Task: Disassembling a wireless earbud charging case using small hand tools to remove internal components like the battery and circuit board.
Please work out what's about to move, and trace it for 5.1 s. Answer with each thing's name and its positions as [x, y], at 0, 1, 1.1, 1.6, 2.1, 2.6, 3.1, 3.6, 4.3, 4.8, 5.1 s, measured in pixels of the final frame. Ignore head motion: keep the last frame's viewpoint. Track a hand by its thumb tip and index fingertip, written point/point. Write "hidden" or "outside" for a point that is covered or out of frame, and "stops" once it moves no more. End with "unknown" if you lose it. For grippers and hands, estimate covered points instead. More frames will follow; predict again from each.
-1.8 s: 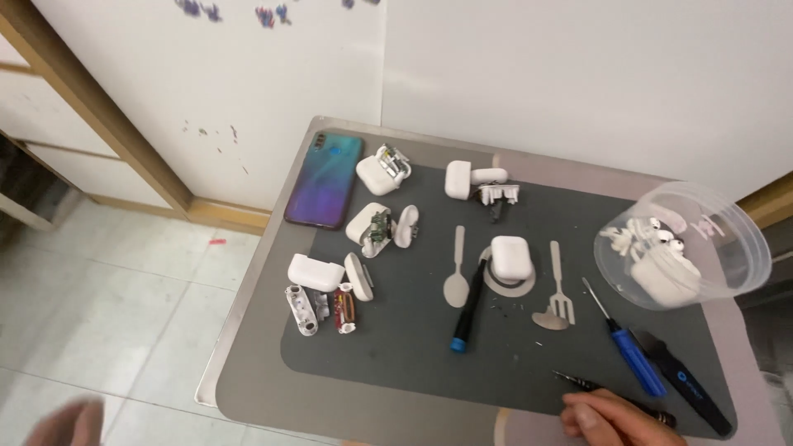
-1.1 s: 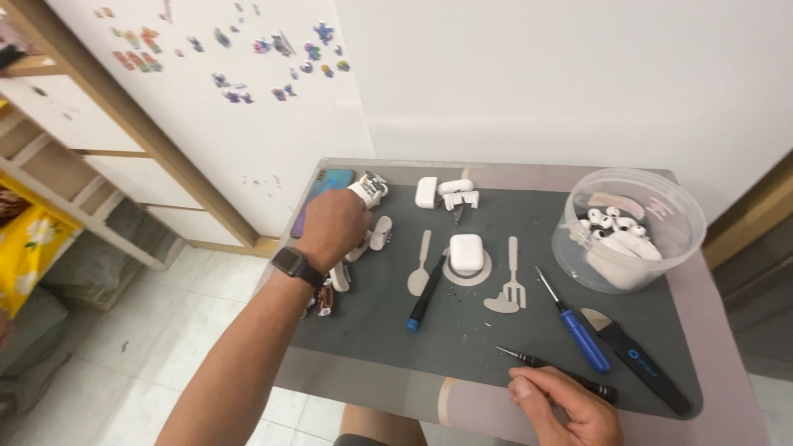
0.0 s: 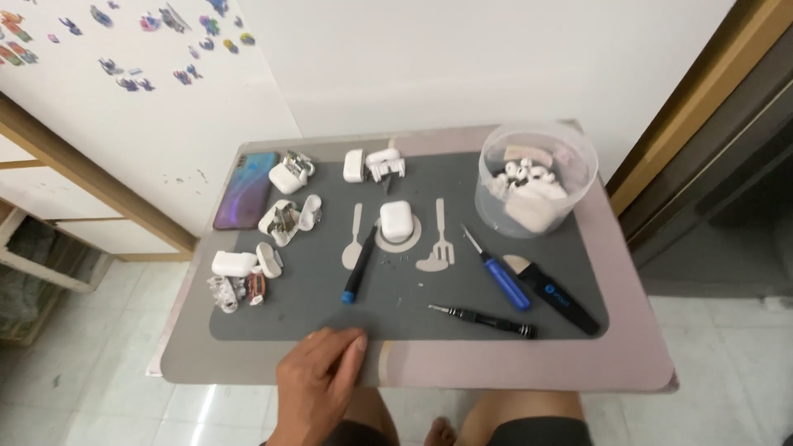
white earbud case outer shell: [530, 211] [497, 174] [435, 261] [402, 300] [378, 314] [364, 311] [371, 309] [373, 312] [400, 317] [390, 307] [369, 310]
white case lid with blue mark: hidden hidden [472, 265] [438, 318] [418, 311] [411, 297] [415, 290] [417, 296] [424, 299] [403, 299] [396, 310]
white inner case frame: hidden hidden hidden [425, 303] [411, 303] [398, 303] hidden hidden hidden hidden hidden
black pry knife: [554, 295] [554, 295] [554, 295] [554, 295] [554, 295] [561, 273] [435, 335] [433, 343] [456, 365] [435, 331] [425, 315]
left hand: [358, 338]/[363, 339] [343, 327]/[349, 323] [359, 319]/[363, 291] [397, 318]/[402, 281] [384, 311]/[386, 277] [369, 307]/[372, 273] [376, 308]/[378, 272] [381, 311]/[383, 275] [405, 317]/[395, 282] [397, 313]/[379, 283] [371, 303]/[366, 280]
right hand: [599, 361]/[587, 344] [516, 161]/[510, 146] [462, 245]/[457, 216] [443, 306]/[437, 280] [475, 298]/[474, 273] [565, 288]/[576, 284] [457, 352]/[449, 319] [449, 360]/[443, 325] [430, 343]/[428, 362] [416, 339]/[421, 344] [422, 322]/[430, 318]

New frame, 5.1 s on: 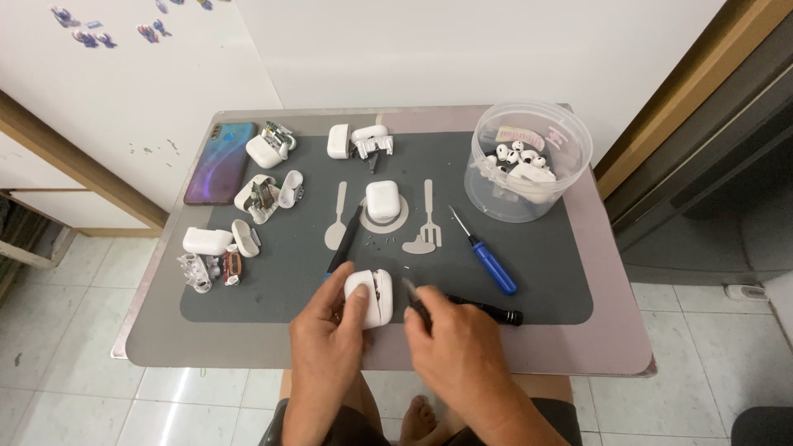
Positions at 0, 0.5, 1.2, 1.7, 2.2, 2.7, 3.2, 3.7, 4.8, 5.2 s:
white earbud case outer shell: [362, 299] [361, 310] [346, 306] [354, 297] [449, 167] stops
white case lid with blue mark: [384, 297] [392, 311] [410, 285] [410, 285] [410, 285] [410, 285] [410, 285] [410, 285] [400, 294] [409, 296]
white inner case frame: hidden [381, 310] [395, 286] [395, 286] [395, 286] [395, 286] [395, 286] [395, 286] [390, 303] [391, 304]
small silver battery: hidden hidden [390, 286] [390, 286] [390, 286] [390, 286] [390, 286] [390, 286] [383, 306] [381, 303]
black pry knife: [418, 305] [422, 303] [455, 305] [586, 297] [579, 296] [578, 296] [577, 294] [588, 293] [526, 280] [526, 280]
closed white earbud case: [383, 199] [383, 199] [383, 199] [383, 199] [394, 196] [403, 193] hidden hidden [321, 218] [321, 218]
left hand: [360, 291]/[355, 267] [357, 307]/[360, 272] [333, 280]/[354, 265] [352, 285]/[361, 272] [413, 152]/[427, 148] [410, 201]/[388, 201] [381, 174]/[360, 189] [405, 180]/[403, 162] [394, 330]/[383, 272] [372, 316]/[376, 273]
right hand: [412, 311]/[420, 307] [389, 316]/[399, 321] [432, 296]/[436, 264] [576, 259]/[569, 246] [565, 267]/[553, 254] [562, 267]/[552, 257] [559, 267]/[548, 256] [573, 266]/[565, 246] [397, 316]/[401, 276] [417, 304]/[400, 273]

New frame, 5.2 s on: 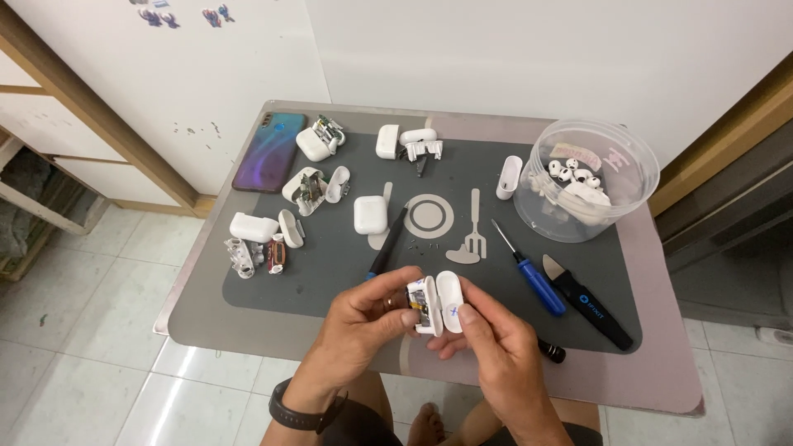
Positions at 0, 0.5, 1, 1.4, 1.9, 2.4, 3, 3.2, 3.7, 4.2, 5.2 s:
white case lid with blue mark: [451, 301] [444, 295] [495, 215] [495, 215] [469, 181] [465, 200] stops
white inner case frame: [426, 306] [400, 293] [393, 285] [396, 281] [402, 282] [409, 277] [437, 317] [438, 312] [446, 316] [444, 318] [439, 325]
blue circuit board: hidden hidden hidden hidden hidden [393, 281] [434, 313] [435, 317] [440, 321] [444, 322] [435, 326]
small silver battery: [416, 305] [389, 289] [383, 283] [388, 282] [394, 280] [402, 280] hidden hidden hidden hidden hidden
black precision screwdriver: [549, 351] [549, 351] [549, 351] [549, 351] [549, 351] [549, 351] [549, 351] [549, 351] [566, 319] [543, 314] [481, 319]
left hand: [413, 317]/[420, 274] [387, 292]/[394, 254] [378, 284]/[385, 251] [379, 285]/[387, 249] [385, 287]/[390, 250] [398, 301]/[389, 252] [436, 323]/[430, 291] [434, 319]/[434, 301] [435, 326]/[440, 305] [437, 326]/[444, 307] [448, 332]/[442, 310]
right hand: [463, 309]/[445, 276] [457, 304]/[455, 279] [530, 250]/[544, 226] [528, 255]/[513, 236] [487, 191]/[468, 175] [424, 310]/[427, 267] [554, 359]/[574, 320] [533, 357]/[546, 325] [597, 342]/[610, 325] [533, 306]/[535, 271] [453, 309]/[469, 276]

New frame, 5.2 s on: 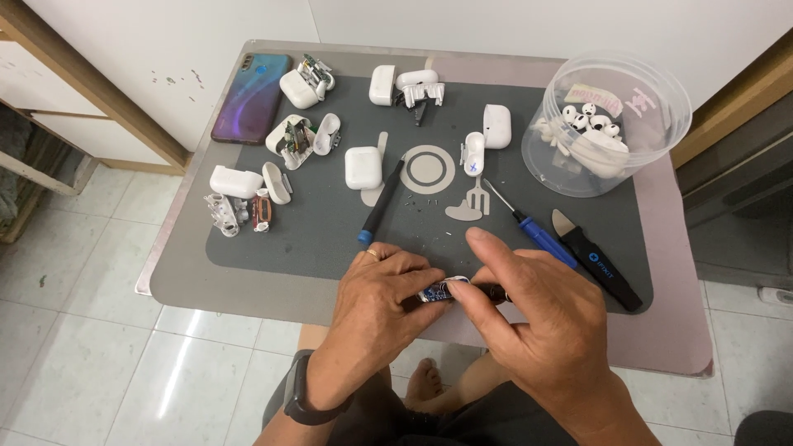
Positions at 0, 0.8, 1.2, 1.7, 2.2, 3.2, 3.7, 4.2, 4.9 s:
black precision screwdriver: [491, 291] [477, 283] [470, 281] hidden hidden hidden hidden hidden hidden
left hand: [449, 298]/[443, 276] [446, 296]/[437, 281] [443, 296]/[435, 287] [439, 293]/[434, 294] [431, 291]/[418, 307] [446, 295]/[436, 296] [436, 290]/[423, 303] [434, 292]/[430, 287] [437, 291]/[430, 290]
right hand: [456, 276]/[476, 239] [444, 266]/[454, 231] [437, 264]/[443, 228] [413, 235]/[403, 236] [415, 252]/[368, 230] [419, 233]/[421, 249] [421, 248]/[389, 230] [417, 260]/[377, 216] [431, 257]/[378, 227]

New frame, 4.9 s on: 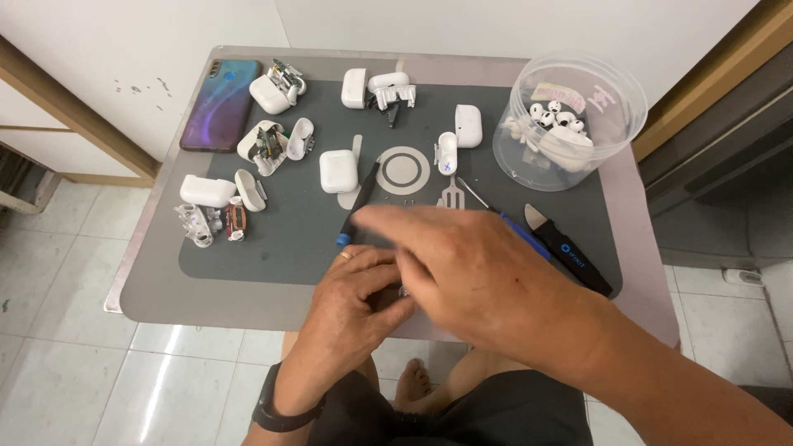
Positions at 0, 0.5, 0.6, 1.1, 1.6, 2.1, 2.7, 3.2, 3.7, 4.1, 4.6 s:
blue circuit board: [405, 291] [404, 293] [405, 293] [406, 293] [406, 292] [427, 289] [435, 285] [435, 285] [435, 285] [434, 285] [425, 276]
black precision screwdriver: hidden hidden hidden hidden hidden [450, 243] [549, 259] [549, 263] [550, 263] [524, 265] [487, 240]
left hand: [418, 289]/[411, 288] [416, 300]/[408, 297] [416, 298]/[411, 294] [405, 298]/[420, 288] [411, 299]/[423, 283] [411, 281]/[417, 288] [408, 272]/[398, 284] [401, 221]/[376, 240] [333, 241]/[330, 250] [434, 298]/[437, 254] [416, 289]/[422, 250]
right hand: [408, 255]/[354, 228] [405, 255]/[355, 225] [403, 259]/[352, 218] [409, 262]/[352, 221] [415, 256]/[362, 215] [447, 246]/[399, 196] [551, 258]/[574, 218] [548, 260]/[565, 222] [551, 256]/[569, 222] [523, 267]/[530, 251] [446, 297]/[459, 260]

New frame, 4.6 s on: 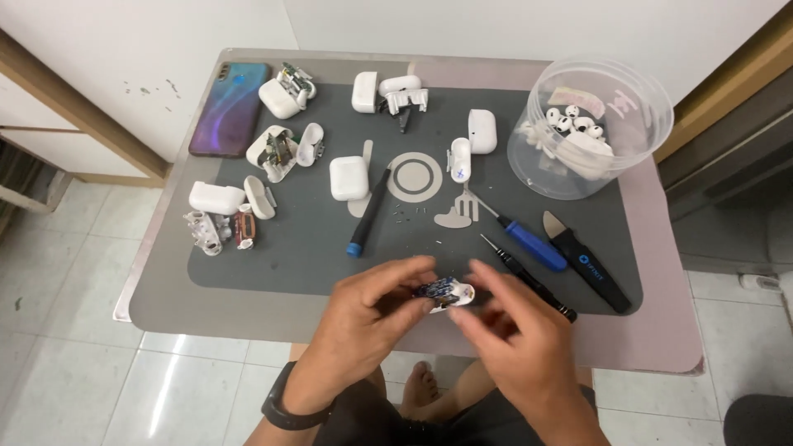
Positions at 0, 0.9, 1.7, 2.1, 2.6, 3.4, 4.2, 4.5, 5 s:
white inner case frame: [451, 295] [455, 297] [467, 291] [472, 285] [476, 283] [487, 284] [486, 286] [475, 287] [478, 281]
blue circuit board: [437, 289] [427, 282] [414, 266] [417, 292] [414, 296] [408, 305] [408, 305] [408, 305] [417, 297]
small silver battery: hidden [451, 301] [465, 298] [472, 288] [468, 288] [428, 255] [315, 255] [352, 317] [380, 315]
left hand: [428, 303]/[436, 263] [417, 290]/[423, 264] [404, 283]/[410, 250] [402, 287]/[411, 274] [463, 287]/[476, 274] [418, 256]/[425, 241] [326, 274]/[316, 228] [393, 301]/[382, 280] [407, 307]/[408, 270]
right hand: [460, 311]/[473, 272] [474, 299]/[467, 265] [480, 305]/[479, 289] [485, 303]/[486, 279] [485, 297]/[484, 260] [502, 294]/[499, 262] [497, 301]/[498, 277] [490, 303]/[497, 277] [494, 297]/[493, 270]

